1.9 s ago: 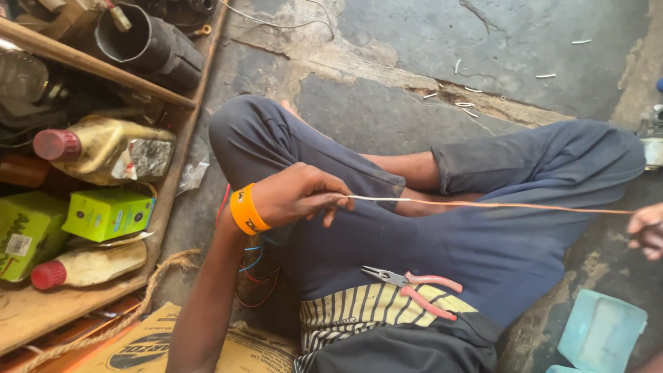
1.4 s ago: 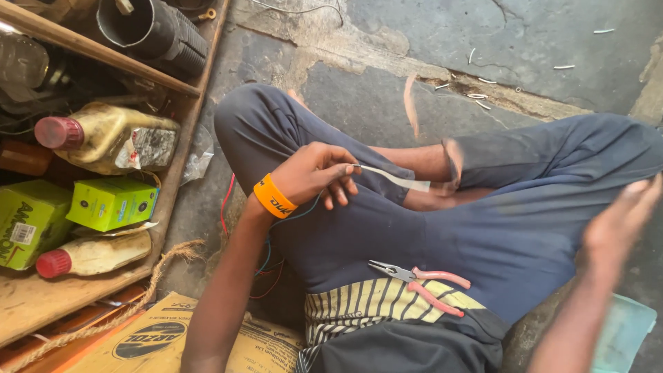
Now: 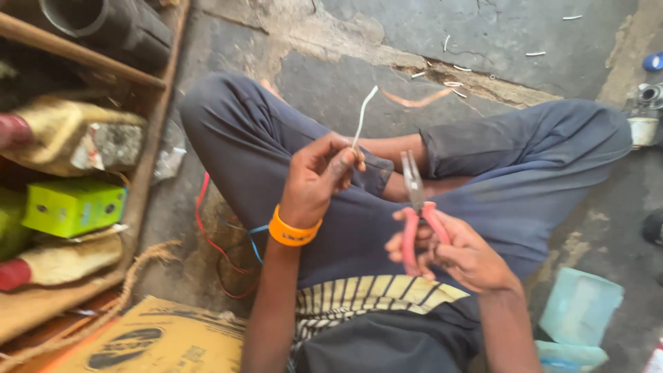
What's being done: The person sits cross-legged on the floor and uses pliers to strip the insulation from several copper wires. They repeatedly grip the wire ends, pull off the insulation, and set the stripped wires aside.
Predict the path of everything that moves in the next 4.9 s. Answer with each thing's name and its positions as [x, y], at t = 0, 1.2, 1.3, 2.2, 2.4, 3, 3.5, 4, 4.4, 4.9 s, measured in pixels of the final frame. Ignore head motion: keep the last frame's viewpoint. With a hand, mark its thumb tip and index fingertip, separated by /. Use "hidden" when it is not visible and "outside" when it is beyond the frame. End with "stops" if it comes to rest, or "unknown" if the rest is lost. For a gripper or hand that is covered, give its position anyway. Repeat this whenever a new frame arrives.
pink-handled needle-nose pliers: [418, 205] [415, 158] [406, 165] [413, 134] [410, 135] [416, 134] [413, 134] [418, 143] [421, 138] [419, 144]
stripped copper wire strands: [416, 102] [472, 146] [471, 170] [462, 154] [471, 165] [464, 161] [463, 153] [473, 151] [464, 165] [478, 148]
blue wire with white end: [255, 240] [254, 245] [257, 245] [262, 225] [263, 223] [263, 223] [265, 221] [266, 220] [266, 225] [267, 229]
left hand: [351, 153]/[358, 160] [370, 185]/[375, 170] [377, 163]/[379, 149] [391, 122]/[391, 117] [390, 124]/[389, 117] [393, 124]/[396, 117] [393, 126]/[397, 117] [398, 132]/[400, 124] stops
right hand: [426, 247]/[399, 218] [424, 196]/[415, 152] [420, 197]/[411, 148] [412, 154]/[413, 117] [416, 149]/[417, 112] [410, 151]/[411, 123] [409, 152]/[408, 128] [408, 153]/[418, 155] [414, 146]/[415, 145] [409, 149]/[408, 154]

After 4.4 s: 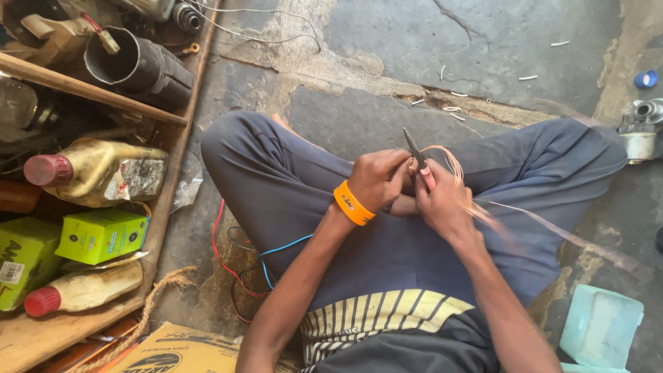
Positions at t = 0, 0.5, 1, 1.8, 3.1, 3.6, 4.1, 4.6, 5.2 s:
pink-handled needle-nose pliers: [423, 167] [421, 171] [421, 169] [423, 171] [419, 170] [417, 172] [419, 172] [435, 162] [422, 170]
stripped copper wire strands: [463, 192] [476, 176] [477, 166] [472, 205] [469, 153] [470, 151] [474, 168] [491, 149] [486, 150]
blue wire with white end: [278, 249] [279, 252] [279, 249] [279, 251] [280, 246] [281, 247] [281, 250] [284, 255] [303, 257]
left hand: [405, 163]/[409, 157] [404, 162]/[407, 153] [406, 164]/[408, 157] [402, 163]/[406, 162] [406, 160]/[406, 151] [406, 160]/[404, 155] [400, 159]/[403, 155] [406, 190]/[409, 200] [415, 160]/[415, 142]
right hand: [416, 174]/[417, 173] [412, 176]/[411, 182] [415, 183]/[406, 169] [417, 172]/[416, 173] [402, 184]/[397, 181] [407, 187]/[401, 181] [415, 175]/[420, 180] [426, 168]/[420, 173] [416, 174]/[409, 177]

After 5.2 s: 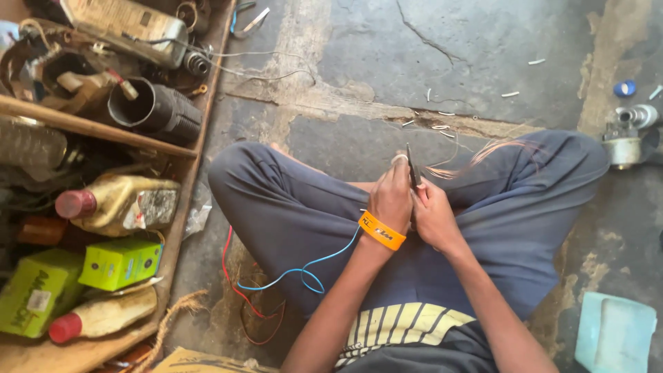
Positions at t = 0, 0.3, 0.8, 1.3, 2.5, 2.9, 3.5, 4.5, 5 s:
pink-handled needle-nose pliers: [414, 184] [412, 187] [422, 206] [407, 300] [415, 306] stops
stripped copper wire strands: [471, 163] [475, 167] [470, 181] [440, 241] [440, 251] [411, 248] [412, 266] [645, 292] outside
blue wire with white end: [305, 269] [284, 257] [283, 255] [269, 254] [299, 239] [299, 239] [299, 239] [299, 239] [363, 204]
left hand: [405, 175]/[404, 158] [401, 183]/[397, 180] [386, 170]/[397, 163] [358, 174]/[364, 176] [422, 248]/[426, 273] [364, 182]/[370, 192] [396, 231]/[400, 238] [371, 216]/[352, 191] [362, 210]/[359, 203]
right hand: [409, 188]/[403, 191] [410, 192]/[408, 187] [407, 225]/[418, 227] [421, 339]/[406, 301] [459, 269]/[445, 248] [466, 328]/[480, 344] [522, 259]/[536, 222] outside [643, 371]/[654, 371]

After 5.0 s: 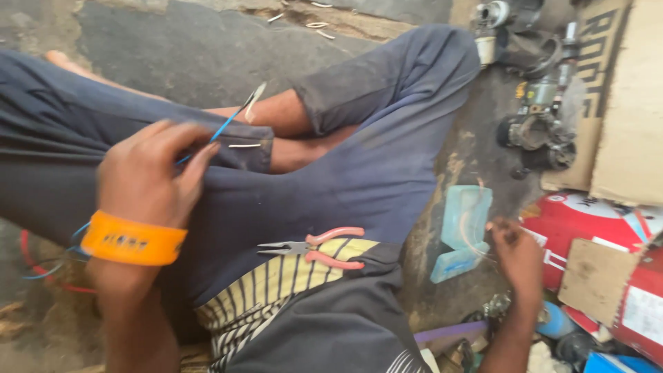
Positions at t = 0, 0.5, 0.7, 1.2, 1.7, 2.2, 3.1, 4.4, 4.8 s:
pink-handled needle-nose pliers: [311, 249] [296, 269] [295, 266] [279, 96] [237, 24] [235, 31] [233, 14] [236, 27] [240, 31]
stripped copper wire strands: [466, 236] [463, 196] stops
blue wire with white end: [212, 140] [117, 243] [117, 233] [97, 244] [159, 207] [127, 157] [129, 166] [153, 188] [126, 187]
left hand: [213, 150]/[205, 140] [241, 101]/[255, 110] [240, 102]/[252, 96] [198, 55]/[218, 50] [216, 38]/[218, 37] [211, 24]/[217, 27] [210, 21]/[219, 24] [218, 20]/[230, 31] [221, 22]/[219, 19]
right hand: [485, 226]/[490, 223] [327, 287]/[317, 241] [320, 285]/[310, 250] [308, 139]/[268, 116] [253, 40]/[244, 44] [244, 54]/[225, 40] [248, 45]/outside [244, 54]/[233, 17] [249, 62]/[231, 31]

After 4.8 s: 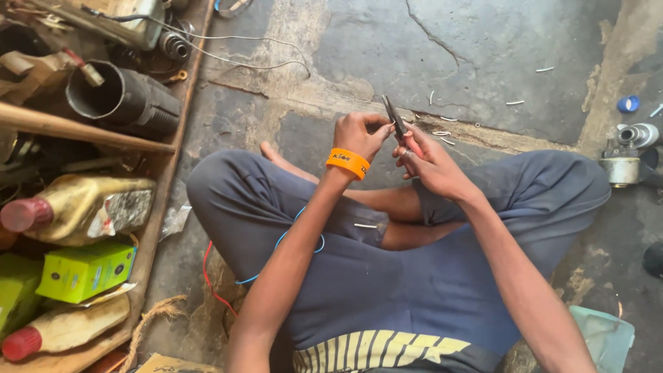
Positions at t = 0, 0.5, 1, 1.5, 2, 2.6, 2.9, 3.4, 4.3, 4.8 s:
pink-handled needle-nose pliers: [403, 135] [399, 145] [401, 140] [400, 140] [402, 139] [406, 134] [421, 134] [404, 136] [401, 136] [409, 136]
blue wire with white end: [292, 228] [284, 239] [286, 235] [285, 236] [284, 237] [284, 229] [283, 253] [302, 234] [304, 226] [331, 223]
left hand: [390, 126]/[389, 123] [392, 131]/[391, 130] [391, 130]/[390, 129] [392, 130]/[389, 128] [392, 129]/[391, 125] [394, 121]/[392, 121] [391, 150]/[395, 164] [405, 85]/[410, 86] [401, 125]/[390, 120] [403, 134]/[389, 132]
right hand: [402, 156]/[395, 132] [395, 160]/[390, 156] [398, 159]/[397, 156] [395, 158]/[391, 155] [398, 157]/[395, 152] [403, 150]/[401, 149] [417, 148]/[408, 139] [403, 147]/[396, 149] [403, 147]/[399, 137] [407, 155]/[402, 142]

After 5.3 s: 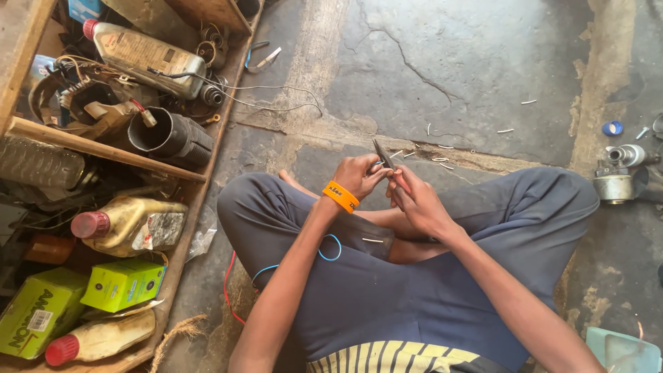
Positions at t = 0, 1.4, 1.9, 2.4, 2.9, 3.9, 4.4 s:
pink-handled needle-nose pliers: [393, 170] [477, 141] [402, 169] [386, 177] [414, 159] [398, 167] [399, 165]
blue wire with white end: [329, 247] [338, 254] [328, 253] [331, 254] [325, 263] [332, 266] [332, 267]
left hand: [389, 169]/[377, 169] [377, 162]/[354, 166] [355, 161]/[361, 153] [362, 166]/[365, 152] [365, 188]/[366, 182] [386, 158]/[383, 159] [387, 162]/[387, 156]
right hand: [393, 186]/[389, 180] [462, 148]/[459, 142] [404, 186]/[399, 160] [394, 191]/[387, 171] [410, 171]/[405, 166] [401, 182]/[396, 159] [401, 181]/[397, 157]

